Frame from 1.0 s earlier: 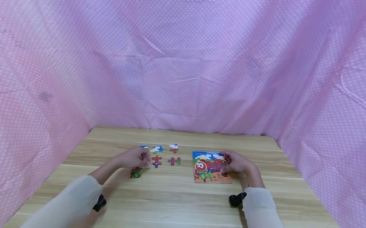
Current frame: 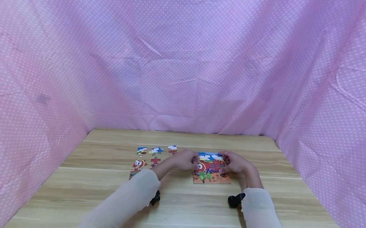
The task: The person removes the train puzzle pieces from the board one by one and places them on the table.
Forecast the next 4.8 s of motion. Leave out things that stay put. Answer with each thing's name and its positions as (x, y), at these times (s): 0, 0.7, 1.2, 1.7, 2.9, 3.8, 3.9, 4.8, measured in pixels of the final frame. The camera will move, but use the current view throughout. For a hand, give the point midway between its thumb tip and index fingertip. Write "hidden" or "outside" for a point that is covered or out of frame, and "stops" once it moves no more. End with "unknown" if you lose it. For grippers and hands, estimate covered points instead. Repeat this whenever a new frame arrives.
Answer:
orange puzzle piece with pebbles, cactus edge and purple wheel: (212, 179) (212, 179) (212, 178) (212, 177) (182, 169) (157, 171) (155, 173) (154, 177)
left hand: (197, 169) (209, 176) (207, 178) (206, 177) (177, 168) (151, 171) (149, 171) (148, 177)

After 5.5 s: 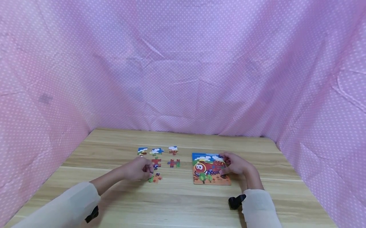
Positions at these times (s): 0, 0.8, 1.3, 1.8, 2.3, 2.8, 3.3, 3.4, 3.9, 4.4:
left hand: (150, 177) (179, 171) (199, 173) (210, 175) (213, 177) (213, 177) (217, 176) stops

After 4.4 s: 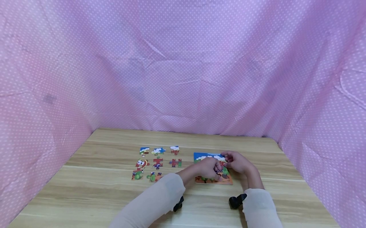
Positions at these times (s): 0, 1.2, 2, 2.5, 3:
orange corner puzzle piece with cactus and brown rock: (225, 176) (196, 167) (173, 173) (173, 175) (174, 176)
left hand: (221, 178) (192, 165) (170, 171) (170, 174) (171, 175)

